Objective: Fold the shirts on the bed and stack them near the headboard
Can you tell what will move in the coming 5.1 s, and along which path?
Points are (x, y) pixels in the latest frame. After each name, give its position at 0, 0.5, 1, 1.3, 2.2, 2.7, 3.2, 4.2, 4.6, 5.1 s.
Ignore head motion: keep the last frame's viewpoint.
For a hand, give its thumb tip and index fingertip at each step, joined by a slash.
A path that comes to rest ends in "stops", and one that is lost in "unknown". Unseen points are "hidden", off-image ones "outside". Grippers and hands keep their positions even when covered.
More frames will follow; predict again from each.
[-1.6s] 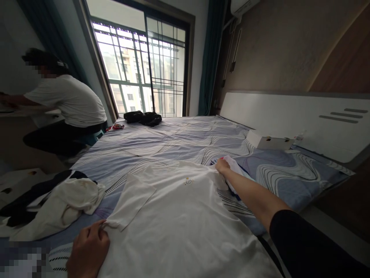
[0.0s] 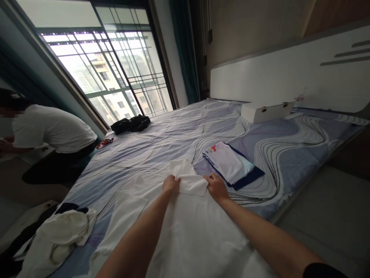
white T-shirt: (185, 230) (187, 224) (189, 226) (187, 233) (188, 223) (190, 222) (187, 230) (187, 228) (180, 242) (170, 257)
left hand: (179, 175)/(176, 177) (185, 166)/(180, 173) (187, 168)/(178, 172) (183, 179)/(179, 186) (186, 162)/(182, 165) (180, 170)/(175, 176) (178, 180)/(176, 183) (168, 169)/(166, 168) (164, 187)/(159, 181) (131, 277)/(134, 255)
right hand: (209, 182)/(203, 175) (203, 185)/(197, 176) (203, 187)/(196, 178) (204, 185)/(199, 181) (207, 182)/(202, 180) (204, 187)/(198, 176) (204, 190)/(197, 183) (206, 187)/(200, 184) (207, 188)/(199, 183) (212, 201)/(205, 189)

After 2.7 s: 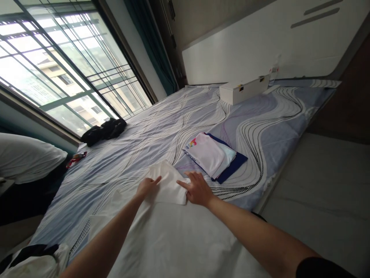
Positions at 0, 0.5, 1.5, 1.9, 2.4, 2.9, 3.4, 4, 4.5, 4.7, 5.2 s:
white T-shirt: (176, 233) (174, 242) (176, 238) (169, 257) outside outside outside outside outside outside outside
left hand: (160, 175)/(155, 184) (159, 188)/(157, 191) (147, 178)/(146, 176) (145, 200)/(138, 193) outside outside outside outside outside outside outside
right hand: (186, 190)/(178, 180) (186, 194)/(178, 188) (189, 189)/(183, 187) (191, 190)/(181, 186) (197, 203)/(189, 192) (179, 236)/(175, 222) (122, 222)/(129, 221) (123, 224)/(128, 223) (123, 227)/(127, 227) (122, 229)/(126, 229) (102, 225)/(111, 212)

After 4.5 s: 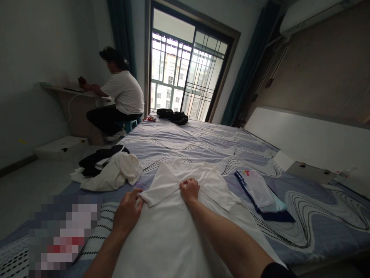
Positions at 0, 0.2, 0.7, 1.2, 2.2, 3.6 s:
white T-shirt: (185, 225) (185, 227) (175, 222) (172, 211) (185, 215) (184, 213)
left hand: (141, 197)/(141, 194) (141, 197)/(143, 196) (137, 203)/(141, 202) (133, 206)/(138, 204) (145, 203)/(150, 200) (133, 201)/(141, 191)
right hand: (183, 183)/(183, 185) (183, 183)/(182, 186) (171, 170)/(175, 167) (156, 163)/(159, 163) (202, 181)/(199, 181) (209, 173)/(212, 168)

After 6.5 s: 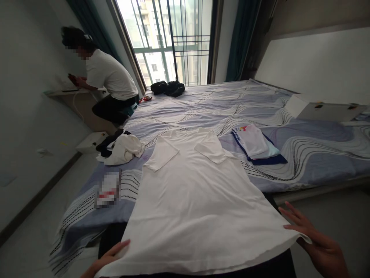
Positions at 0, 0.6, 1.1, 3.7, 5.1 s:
white T-shirt: (194, 201) (189, 192) (186, 184) (188, 176) (188, 175)

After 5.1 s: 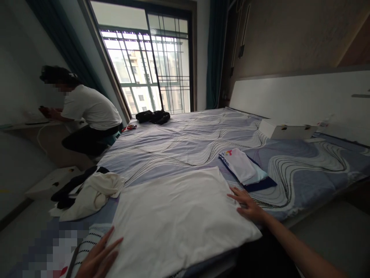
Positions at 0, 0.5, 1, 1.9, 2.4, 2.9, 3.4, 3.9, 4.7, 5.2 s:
white T-shirt: (179, 219) (176, 226) (177, 226) (175, 201) (172, 198) (177, 217) (179, 219) (179, 217) (168, 223) (174, 219)
left hand: (115, 253)/(122, 239) outside outside unknown
right hand: (235, 210)/(228, 196) (248, 235)/(237, 222) (252, 224)/(247, 224) (217, 172)/(219, 173) (227, 188)/(231, 185) (236, 199)/(234, 193) (185, 208)/(187, 193) (217, 195)/(220, 184) (204, 200)/(207, 188) (103, 277)/(112, 237)

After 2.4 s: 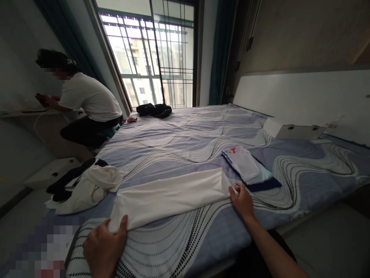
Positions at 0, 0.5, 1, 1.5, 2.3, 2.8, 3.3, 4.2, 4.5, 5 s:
white T-shirt: (173, 198) (178, 219) (180, 220) (180, 218) (168, 224) (175, 221) (198, 211) (212, 207) (211, 207) (192, 223)
left hand: (126, 221)/(109, 225) (113, 242)/(105, 238) (175, 212)/(172, 198) (142, 215)/(137, 203) (111, 234)/(111, 219) (83, 241)/(96, 226) (86, 238)/(101, 225) (174, 218)/(171, 216) (186, 207)/(182, 212) (163, 233)/(158, 228)
right hand: (231, 190)/(235, 186) (240, 202)/(238, 194) (186, 209)/(188, 193) (220, 196)/(223, 185) (207, 201)/(210, 189) outside/(108, 238) (196, 194)/(187, 195) (239, 201)/(236, 195) (237, 200)/(234, 193) (219, 209)/(217, 202)

